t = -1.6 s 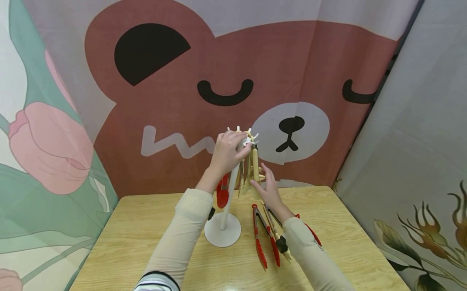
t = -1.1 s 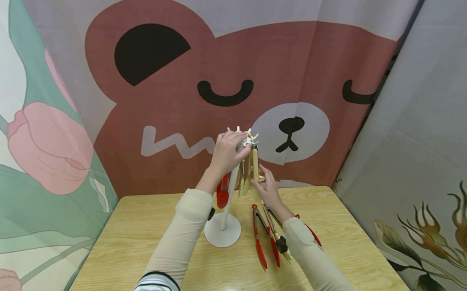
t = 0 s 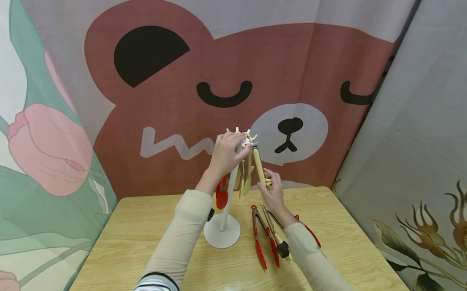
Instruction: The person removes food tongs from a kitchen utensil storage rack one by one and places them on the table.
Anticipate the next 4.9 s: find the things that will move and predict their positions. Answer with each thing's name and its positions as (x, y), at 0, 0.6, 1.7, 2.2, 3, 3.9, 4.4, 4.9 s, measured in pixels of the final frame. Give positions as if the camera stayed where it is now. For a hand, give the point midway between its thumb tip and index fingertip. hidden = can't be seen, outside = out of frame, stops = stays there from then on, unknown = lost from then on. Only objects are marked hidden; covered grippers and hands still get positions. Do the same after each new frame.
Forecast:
cream silicone-tipped tongs: (260, 172) (263, 173) (264, 172) (266, 171) (274, 171) (282, 184) (288, 191) (293, 194)
right hand: (263, 176) (265, 178) (267, 178) (268, 176) (276, 175) (285, 188) (290, 195) (297, 198)

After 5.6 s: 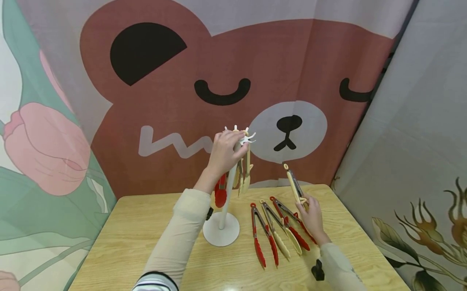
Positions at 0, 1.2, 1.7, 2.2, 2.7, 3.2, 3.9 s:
cream silicone-tipped tongs: (299, 196) (306, 208) (309, 213) (308, 214) (308, 215) (307, 215) hidden
right hand: (302, 201) (306, 208) (307, 212) (305, 213) stops

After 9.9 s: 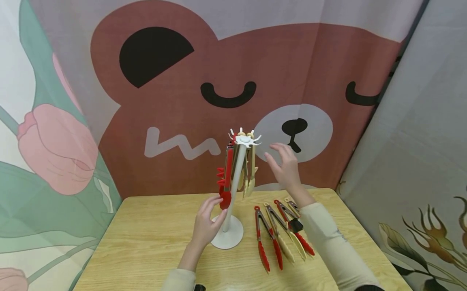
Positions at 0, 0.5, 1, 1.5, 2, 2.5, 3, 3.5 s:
left hand: (227, 206) (226, 206) (226, 207) (226, 208) (227, 206) (224, 197) (225, 187) (228, 184)
right hand: (270, 150) (254, 138) (244, 140) stops

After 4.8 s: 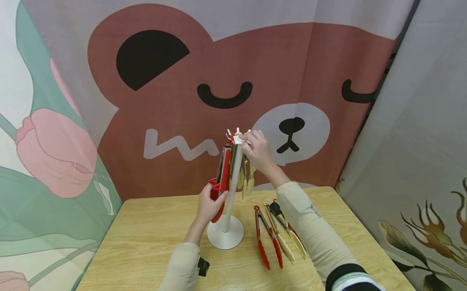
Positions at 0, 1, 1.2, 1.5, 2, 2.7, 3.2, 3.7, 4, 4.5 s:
red silicone-tipped tongs: (221, 179) (218, 177) (217, 174) (214, 176) (210, 184) (208, 196) (205, 205) (203, 212) (202, 217) (200, 224)
left hand: (226, 191) (222, 185) (221, 183) (218, 183) (215, 189) (212, 199) (209, 208) (207, 215) (206, 221) (204, 228)

